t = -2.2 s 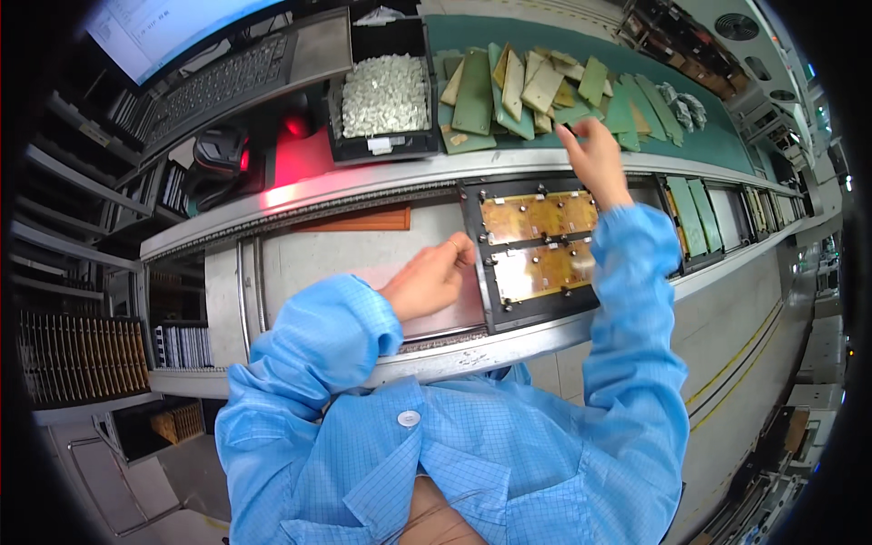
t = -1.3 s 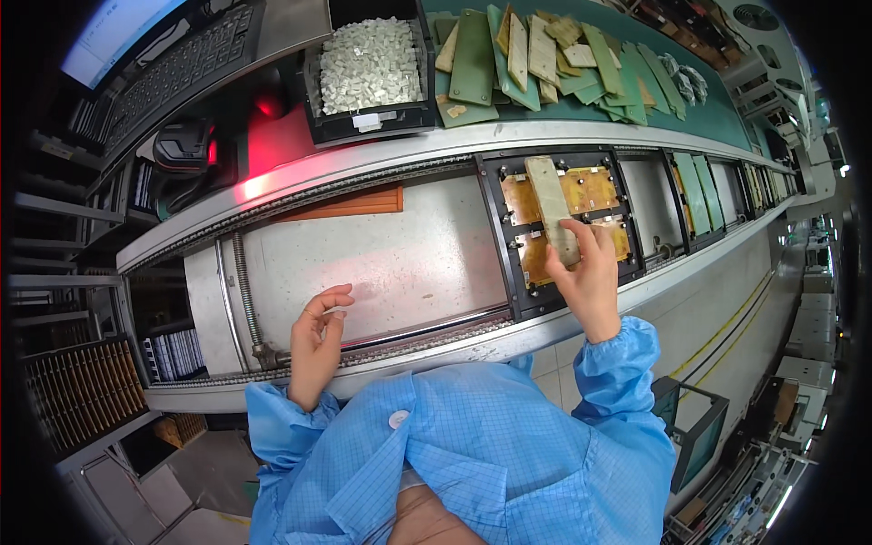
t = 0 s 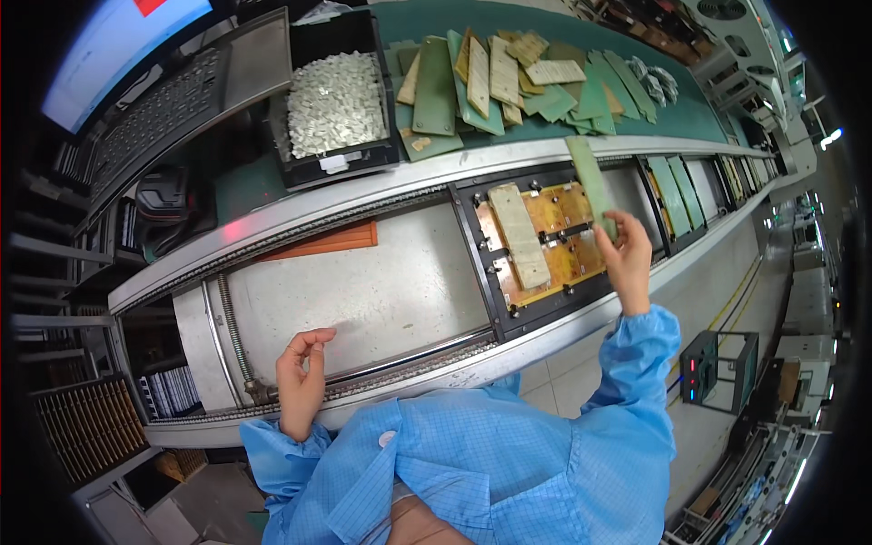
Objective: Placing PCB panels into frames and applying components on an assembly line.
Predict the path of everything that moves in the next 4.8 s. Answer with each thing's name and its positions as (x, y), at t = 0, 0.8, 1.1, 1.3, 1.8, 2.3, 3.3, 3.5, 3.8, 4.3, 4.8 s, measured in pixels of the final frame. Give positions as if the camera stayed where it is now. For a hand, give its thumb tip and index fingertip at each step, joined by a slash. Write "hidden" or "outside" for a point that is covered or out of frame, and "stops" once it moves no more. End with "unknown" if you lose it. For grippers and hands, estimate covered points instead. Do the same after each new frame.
light green rectangular strip: (591, 184) (654, 193) stops
black frame with two circuit boards: (544, 243) (548, 240) (649, 201) stops
black carrier frame with clips: hidden hidden hidden outside outside outside (442, 221) (447, 250) (531, 198) (457, 289) (425, 289)
left hand: (320, 343)/(330, 337) (310, 338)/(320, 330) (283, 409)/(279, 395) (294, 511)/(272, 511) outside outside (300, 457)/(219, 417) (336, 293)/(278, 220) (385, 259)/(316, 181) (369, 286)/(337, 266) (293, 264)/(262, 239)
right hand: (600, 228)/(609, 215) (488, 304)/(478, 288) (542, 258)/(524, 239) (565, 210)/(560, 198) (499, 258)/(482, 249) (490, 240)/(476, 235) (515, 261)/(502, 216) (541, 249)/(534, 232) (577, 236)/(573, 191) (522, 262)/(503, 239) (507, 252)/(488, 247)

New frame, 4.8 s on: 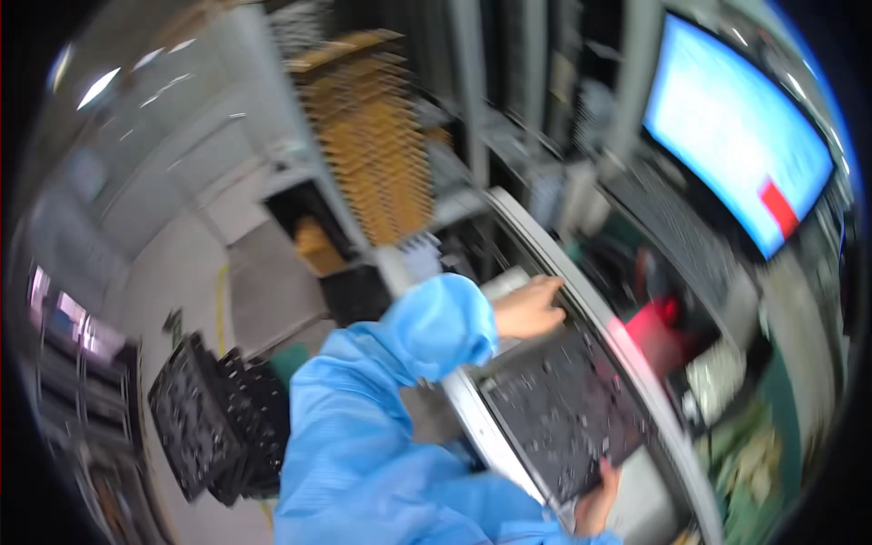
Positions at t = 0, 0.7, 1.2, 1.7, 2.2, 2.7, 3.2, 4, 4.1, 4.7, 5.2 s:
yellow circuit board: hidden (352, 49) (596, 426) (640, 376) (601, 412) (640, 418) (646, 363) (584, 377) (580, 378) (586, 392) (590, 395)
yellow circuit board: hidden (307, 63) (556, 405) (607, 356) (544, 393) (575, 395) (589, 343) (426, 310) (429, 311) (477, 340) (546, 422)
left hand: (554, 314)/(558, 285) (311, 87)/(315, 74) (513, 448)/(535, 435) (496, 408)/(507, 371) (561, 417)/(564, 375) (596, 427)/(591, 384) (608, 374)/(594, 337) (452, 316)/(417, 285) (457, 318)/(422, 287) (506, 356)/(489, 322) (446, 341)/(454, 315)
right hand: (603, 463)/(602, 451) (637, 448)/(638, 431) (612, 452)/(602, 419) (627, 399)/(640, 370) (582, 468)/(602, 437) (606, 430)/(643, 411) (622, 383)/(645, 375) (596, 384)/(605, 363) (590, 388)/(600, 365) (557, 426)/(580, 391) (586, 444)/(587, 423)

